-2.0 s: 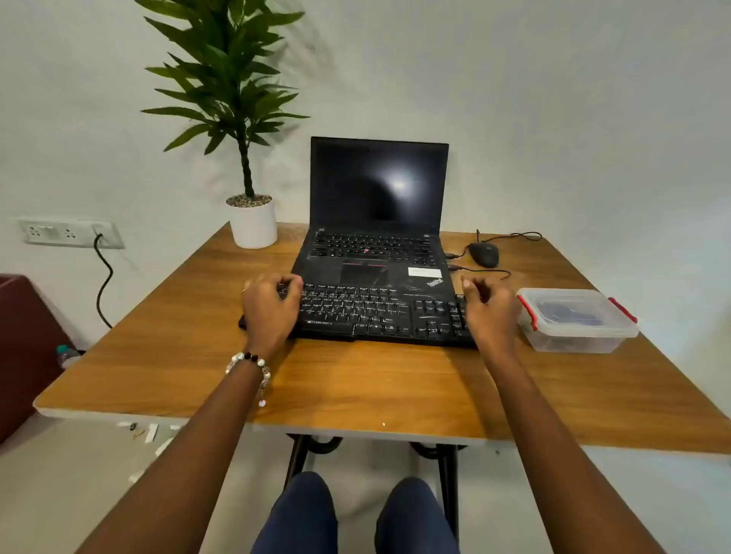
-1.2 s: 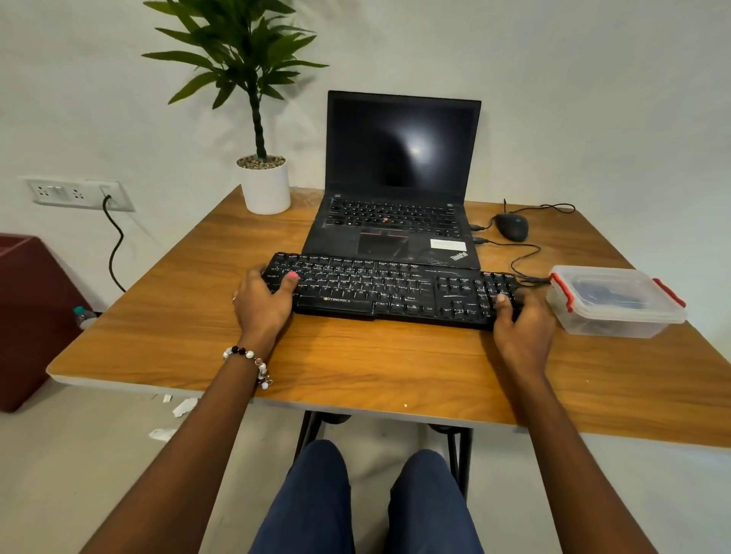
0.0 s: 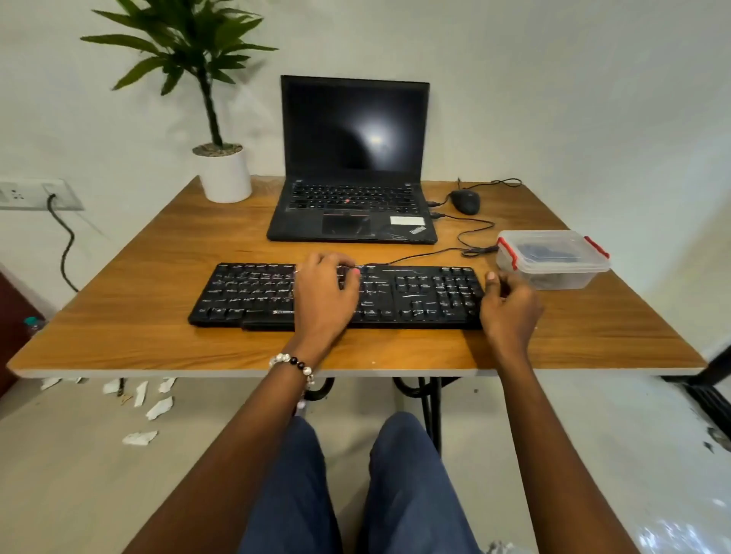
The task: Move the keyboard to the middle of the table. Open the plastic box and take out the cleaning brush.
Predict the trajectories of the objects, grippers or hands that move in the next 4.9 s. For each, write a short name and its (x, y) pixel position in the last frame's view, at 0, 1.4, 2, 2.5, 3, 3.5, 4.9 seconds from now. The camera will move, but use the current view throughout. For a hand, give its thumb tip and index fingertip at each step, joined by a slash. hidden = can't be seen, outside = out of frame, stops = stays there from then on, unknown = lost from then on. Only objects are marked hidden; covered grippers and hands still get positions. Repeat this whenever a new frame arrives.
clear plastic box lid: (553, 249) (544, 248) (539, 248) (576, 252) (572, 316) (564, 317) (564, 317)
black cleaning brush: hidden hidden hidden hidden (555, 250) (555, 250) (582, 203)
left hand: (357, 266)/(355, 262) (504, 236)/(502, 244) (501, 232)/(493, 239) (529, 222)/(533, 237) (532, 302)/(532, 296) (521, 264)/(525, 269) (511, 260)/(511, 242)
right hand: (495, 272)/(489, 274) (607, 230)/(599, 251) (587, 240)/(589, 251) (672, 228)/(636, 251) (623, 308)/(620, 297) (603, 249)/(603, 243) (558, 193)/(564, 188)

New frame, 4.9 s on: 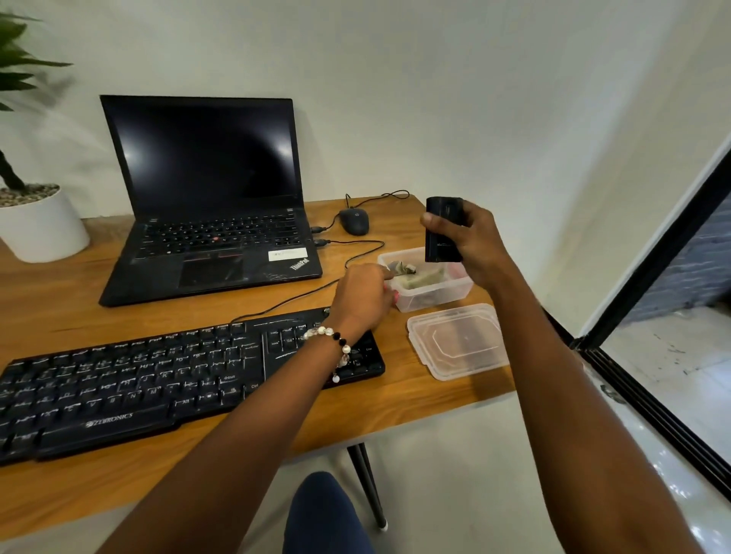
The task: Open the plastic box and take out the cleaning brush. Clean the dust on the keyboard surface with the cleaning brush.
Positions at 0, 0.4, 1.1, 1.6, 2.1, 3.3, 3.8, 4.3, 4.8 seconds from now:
black cleaning brush: (444, 228) (435, 277) (364, 322) (173, 311) (26, 321) outside (2, 316) (17, 317) (11, 321)
left hand: (394, 290)/(393, 269) (359, 289)/(356, 277) (282, 312)/(289, 306) (51, 339)/(57, 329) outside outside outside outside outside
right hand: (424, 216)/(432, 208) (433, 255)/(411, 255) (352, 294)/(352, 291) (210, 287)/(221, 281) (19, 317)/(43, 314) outside/(12, 310) outside/(27, 315) (5, 323)/(46, 316) outside/(45, 314)

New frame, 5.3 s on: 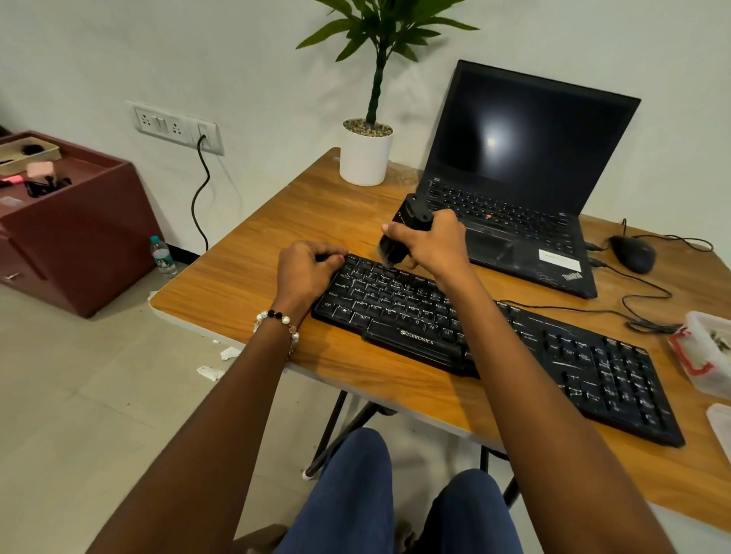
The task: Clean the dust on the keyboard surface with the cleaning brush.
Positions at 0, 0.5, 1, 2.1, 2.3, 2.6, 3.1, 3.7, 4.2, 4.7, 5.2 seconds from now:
black cleaning brush: (404, 230) (417, 234) (419, 241) (390, 231) (370, 236) (366, 234) (360, 234) (378, 230) (377, 234) (389, 244) (413, 249)
left hand: (342, 255)/(342, 248) (340, 255)/(339, 247) (341, 255)/(339, 246) (337, 260)/(335, 252) (331, 258)/(331, 250) (328, 257)/(329, 248) (326, 254)/(328, 245) (341, 262)/(334, 251) stops
right hand: (382, 228)/(399, 234) (392, 233)/(413, 234) (399, 238)/(414, 241) (369, 231)/(383, 238) (349, 234)/(367, 243) (343, 234)/(368, 233) (340, 235)/(361, 232) (359, 225)/(375, 227) (358, 236)/(374, 235) (369, 251)/(390, 242) (390, 252)/(407, 244)

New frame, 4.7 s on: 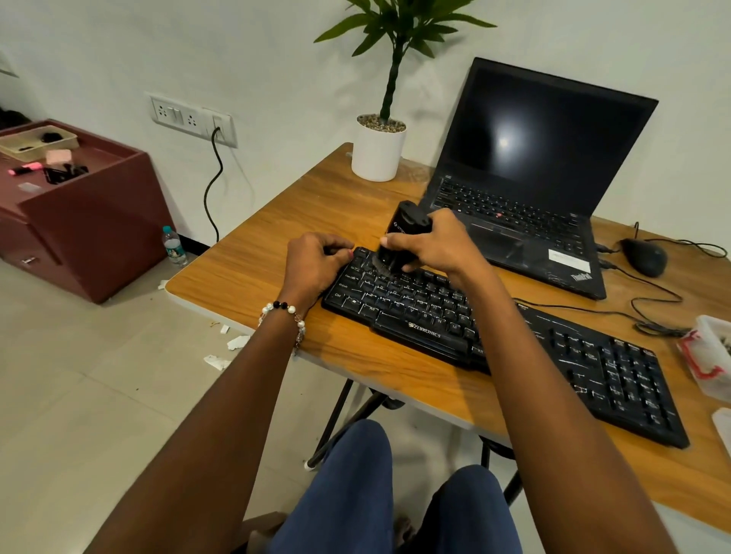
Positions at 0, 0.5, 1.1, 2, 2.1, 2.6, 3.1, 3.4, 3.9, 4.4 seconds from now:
black cleaning brush: (400, 238) (424, 244) (445, 248) (380, 234) (388, 224) (389, 225) (403, 229) (402, 229) (409, 234) (409, 245)
right hand: (380, 244)/(401, 236) (401, 246)/(418, 239) (422, 247)/(439, 239) (361, 233)/(379, 232) (372, 218)/(386, 223) (373, 220)/(389, 224) (383, 228)/(402, 228) (380, 230)/(401, 229) (388, 238)/(407, 232) (389, 252)/(405, 246)

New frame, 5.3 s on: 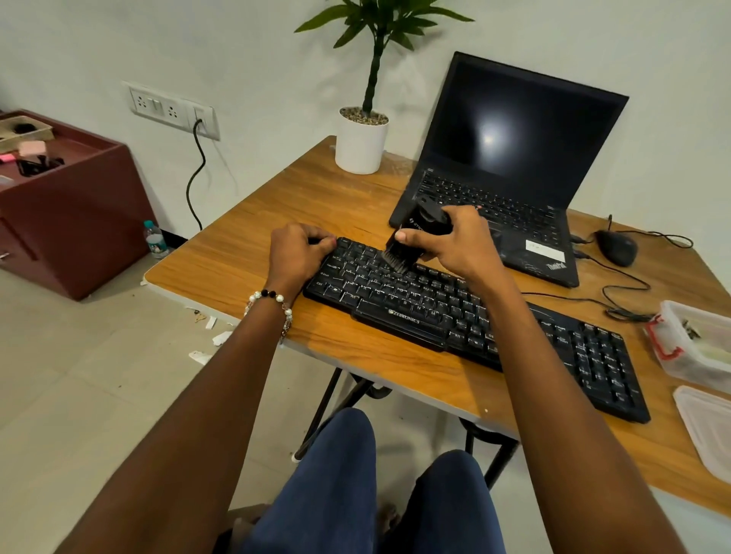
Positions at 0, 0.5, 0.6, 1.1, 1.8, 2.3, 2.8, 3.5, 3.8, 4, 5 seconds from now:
black cleaning brush: (415, 234) (417, 237) (417, 243) (420, 234) (363, 218) (364, 212) (360, 218) (358, 232) (367, 225) (360, 233) (391, 229)
right hand: (395, 235)/(414, 233) (398, 239)/(418, 238) (398, 243)/(415, 243) (400, 230)/(419, 231) (345, 219)/(365, 209) (347, 207)/(363, 208) (338, 212)/(362, 211) (336, 225)/(357, 225) (346, 218)/(368, 214) (339, 232)/(358, 228) (373, 222)/(389, 226)

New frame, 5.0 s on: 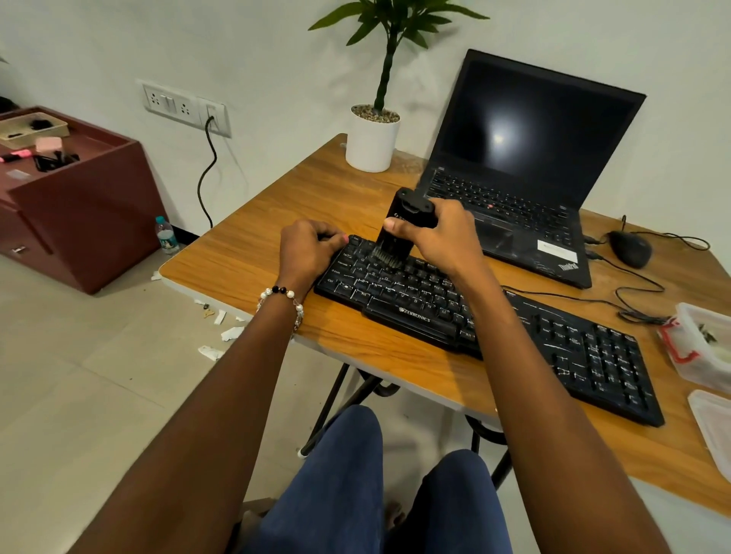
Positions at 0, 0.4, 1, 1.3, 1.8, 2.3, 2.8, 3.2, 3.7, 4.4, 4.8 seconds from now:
black cleaning brush: (403, 227) (399, 231) (422, 244) (431, 237) (424, 230) (412, 234) (410, 224) (402, 234) (393, 228) (419, 247) (426, 247)
right hand: (385, 220)/(401, 224) (382, 225)/(398, 229) (406, 238)/(420, 235) (413, 234)/(427, 227) (409, 221)/(422, 222) (396, 223)/(409, 224) (397, 216)/(410, 214) (388, 220)/(402, 224) (380, 216)/(394, 219) (401, 239)/(415, 235) (407, 239)/(421, 237)

